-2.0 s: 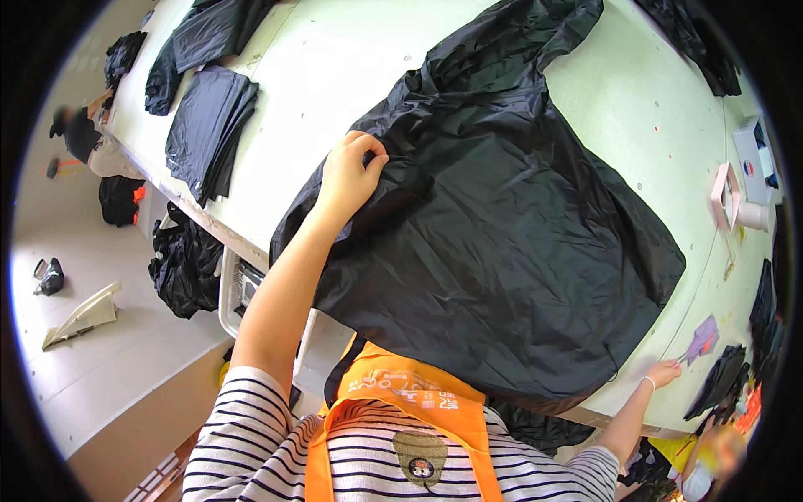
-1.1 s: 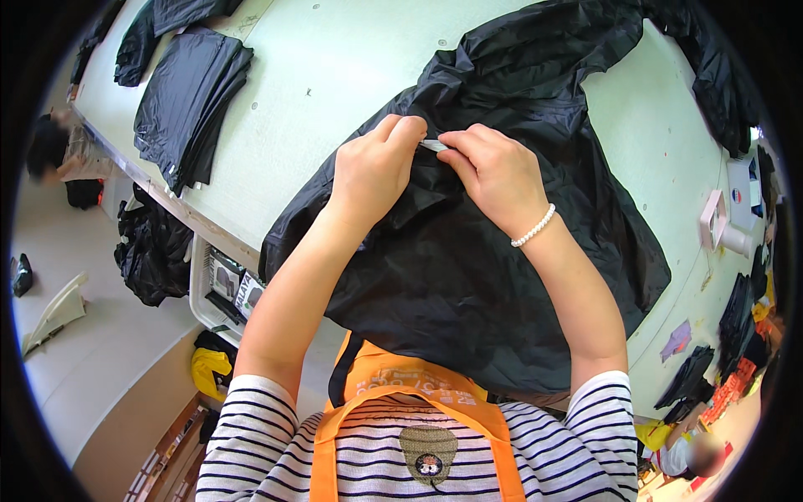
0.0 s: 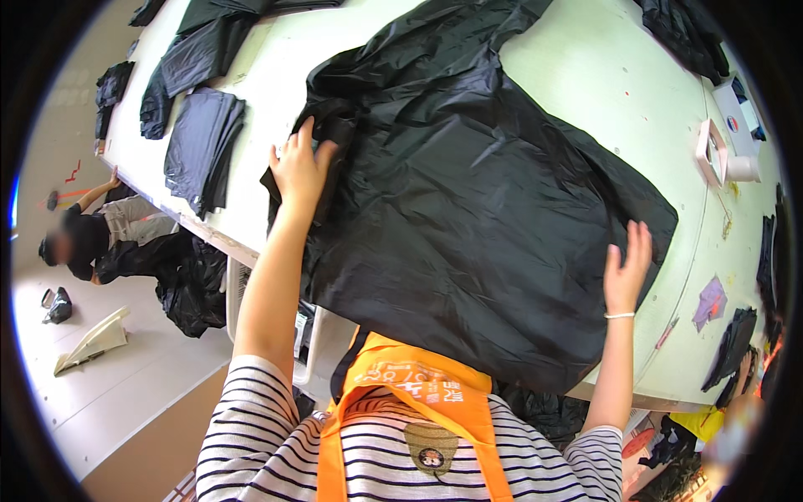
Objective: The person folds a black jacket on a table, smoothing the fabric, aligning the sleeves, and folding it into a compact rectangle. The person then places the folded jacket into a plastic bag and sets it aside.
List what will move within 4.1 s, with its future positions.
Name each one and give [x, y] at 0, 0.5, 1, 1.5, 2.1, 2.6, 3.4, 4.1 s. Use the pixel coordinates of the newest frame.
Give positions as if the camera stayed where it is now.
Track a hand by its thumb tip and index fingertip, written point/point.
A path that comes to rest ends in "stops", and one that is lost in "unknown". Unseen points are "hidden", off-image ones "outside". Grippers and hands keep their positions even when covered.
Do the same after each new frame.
black jacket: [464, 220] [446, 200] [430, 187] [457, 198] [463, 188] [439, 176] [459, 184] [493, 202]
left hand: [327, 146]/[309, 125] [340, 113]/[347, 107] [297, 85]/[283, 66] [375, 35]/[355, 38] [339, 92]/[317, 64] [303, 161]/[284, 136] [256, 236]/[243, 232] [246, 282]/[264, 273]
right hand: [619, 248]/[637, 225] [548, 209]/[566, 182] [551, 207]/[565, 182] [678, 223]/[687, 218] [664, 208]/[683, 204] [518, 248]/[546, 222] [519, 209]/[537, 182] [587, 350]/[612, 339]

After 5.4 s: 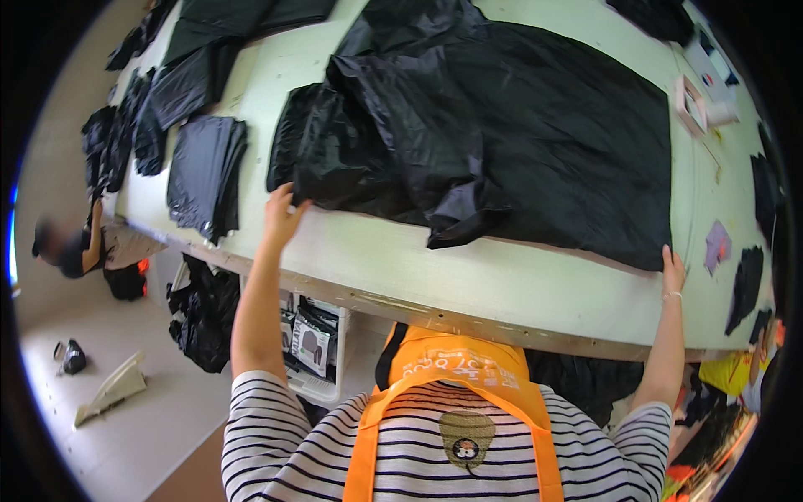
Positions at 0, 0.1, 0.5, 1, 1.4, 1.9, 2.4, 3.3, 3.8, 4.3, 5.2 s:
black jacket: [483, 144] [491, 150] [489, 173] [469, 171] [489, 177] [517, 181] [497, 163] [477, 156] [472, 225] [447, 223] [367, 205]
left hand: [311, 203]/[300, 194] [298, 199]/[289, 203] [308, 213]/[287, 228] [311, 212]/[290, 229] [297, 215]/[283, 217] [441, 200]/[433, 154] [441, 196]/[427, 151] [291, 119]/[283, 105] [314, 244]/[307, 224] [305, 232]/[301, 220] [311, 236]/[298, 228]
right hand: [669, 249]/[668, 257] [666, 256]/[668, 267] [656, 274]/[663, 280] [550, 264]/[535, 250] [676, 235]/[675, 228] [668, 253]/[663, 259] [660, 222]/[684, 210] [659, 181]/[651, 153] [592, 279]/[606, 255] [592, 281]/[605, 266] unknown

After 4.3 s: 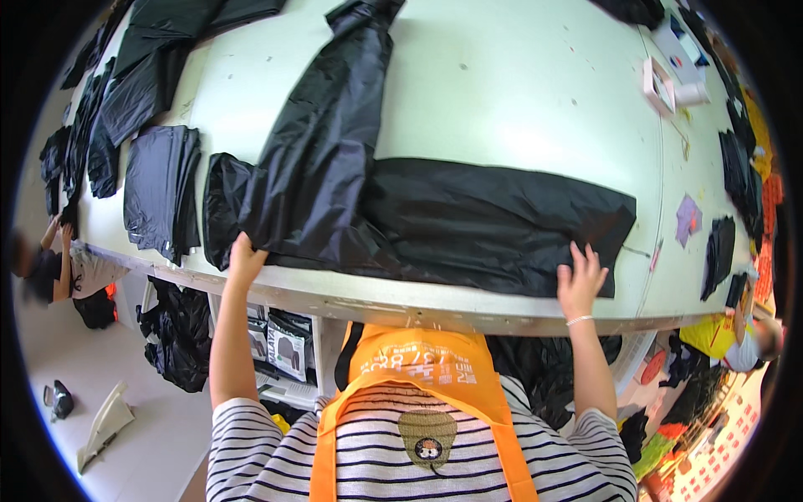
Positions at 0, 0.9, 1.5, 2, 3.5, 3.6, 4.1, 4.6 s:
black jacket: [414, 220] [335, 212] [403, 224] [447, 217] [456, 218] [440, 206] [372, 207] [367, 208]
left hand: [266, 244]/[260, 232] [274, 251]/[260, 245] [214, 179]/[216, 162] [369, 218]/[343, 156] [538, 249]/[543, 216] [495, 223]/[507, 207] [433, 185]/[419, 201] [412, 182]/[419, 184]
right hand: [566, 263]/[578, 246] [750, 131]/[744, 118] [709, 407]/[707, 399] [611, 204]/[614, 212] [582, 245]/[593, 206] [542, 242]/[561, 192] [417, 228]/[427, 202] [456, 207]/[486, 175]

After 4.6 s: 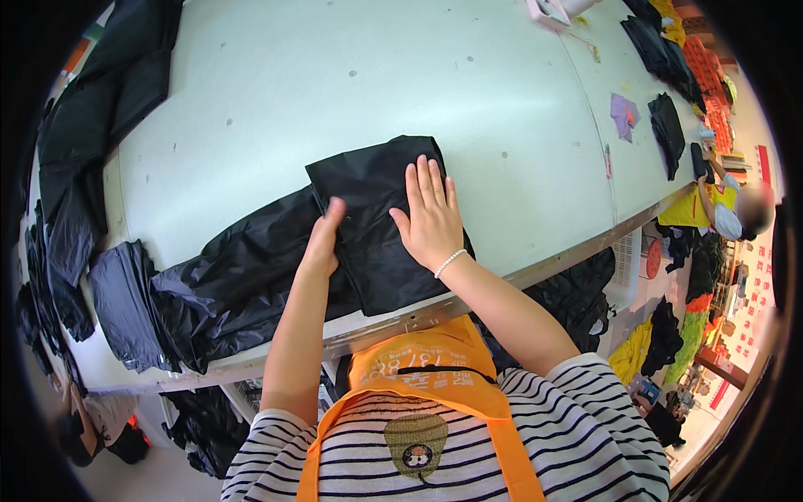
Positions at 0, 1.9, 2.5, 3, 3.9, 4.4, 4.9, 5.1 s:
black jacket: [320, 245] [242, 294] [242, 294] [242, 294] [260, 273] [244, 282] [366, 221] [367, 218]
folded black pants: [72, 226] [72, 226] [96, 248] [366, 232] [362, 229] [357, 224] hidden hidden
left hand: [349, 204]/[357, 201] [380, 263]/[356, 207] [384, 266]/[361, 211] [344, 255]/[332, 219] [207, 327]/[186, 348] [173, 350]/[175, 329] [431, 270]/[433, 257] [432, 266]/[432, 252]
right hand: [398, 207]/[412, 166] [110, 192]/[119, 198] [105, 208]/[106, 204] [446, 201]/[433, 197] [397, 235]/[379, 197] [391, 235]/[371, 199] [450, 147]/[429, 137] [422, 133]/[418, 106]

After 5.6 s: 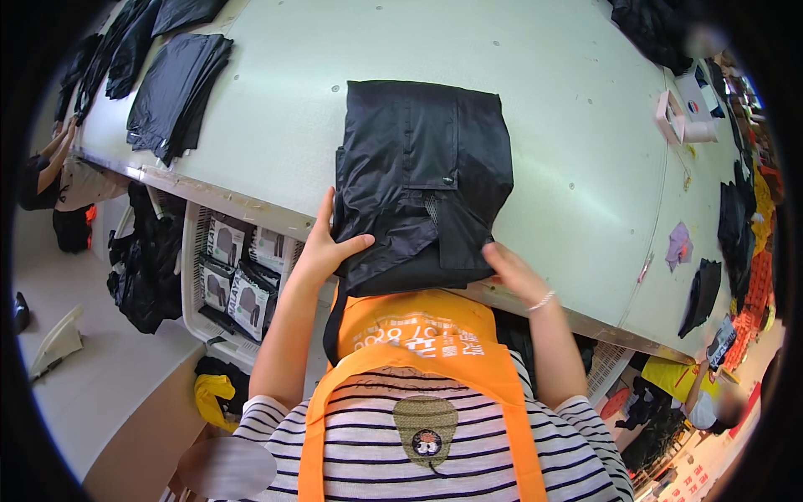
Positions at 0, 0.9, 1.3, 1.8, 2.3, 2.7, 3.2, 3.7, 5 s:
black jacket: [420, 182] [409, 184] [414, 177] [356, 104] [340, 128] [385, 142] [407, 164] [388, 154] [315, 169]
folded black pants: hidden hidden hidden [468, 180] [460, 180] [540, 140] [609, 169] [609, 169] [483, 59]
left hand: [370, 240]/[335, 190] [349, 228]/[307, 193] [402, 281]/[425, 223] [293, 52]/[302, 74] [342, 131]/[344, 98] [461, 177]/[420, 143] [414, 149]/[419, 148] [414, 162]/[419, 117] [412, 159]/[410, 117]
right hand: [489, 237]/[488, 234] [447, 227]/[510, 191] [469, 276]/[464, 274] [542, 203]/[548, 206] [532, 189]/[539, 195] [577, 195]/[565, 187] [539, 206]/[563, 188] [473, 171]/[504, 151] [620, 113]/[612, 86]

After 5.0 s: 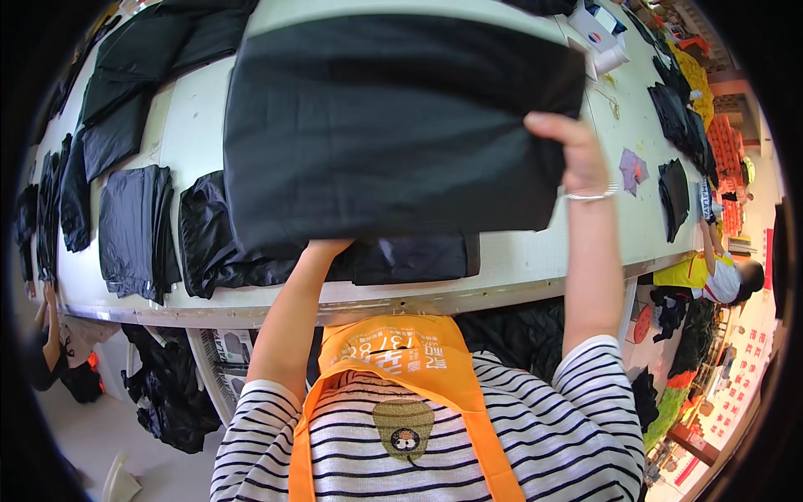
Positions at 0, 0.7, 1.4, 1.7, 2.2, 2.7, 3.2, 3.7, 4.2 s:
black jacket: [295, 261] [272, 227] [390, 212] [389, 209] [387, 226] [388, 242] [361, 225] [297, 187] [299, 187]
folded black pants: [401, 132] [383, 209] hidden hidden hidden hidden hidden hidden hidden
left hand: [371, 219]/[355, 183] [228, 222]/[195, 216] [436, 287]/[434, 264] [427, 276]/[435, 263] [355, 281]/[310, 260] [389, 315]/[364, 284] [361, 274]/[331, 269] [338, 273]/[329, 253] [170, 230]/[162, 222]
right hand: [528, 128]/[515, 102] [410, 228]/[407, 188] [439, 214]/[423, 192] [486, 145]/[475, 137] [432, 277]/[450, 250] [418, 241]/[453, 207] [383, 252]/[371, 224] [316, 235]/[315, 192] [317, 239]/[313, 195]

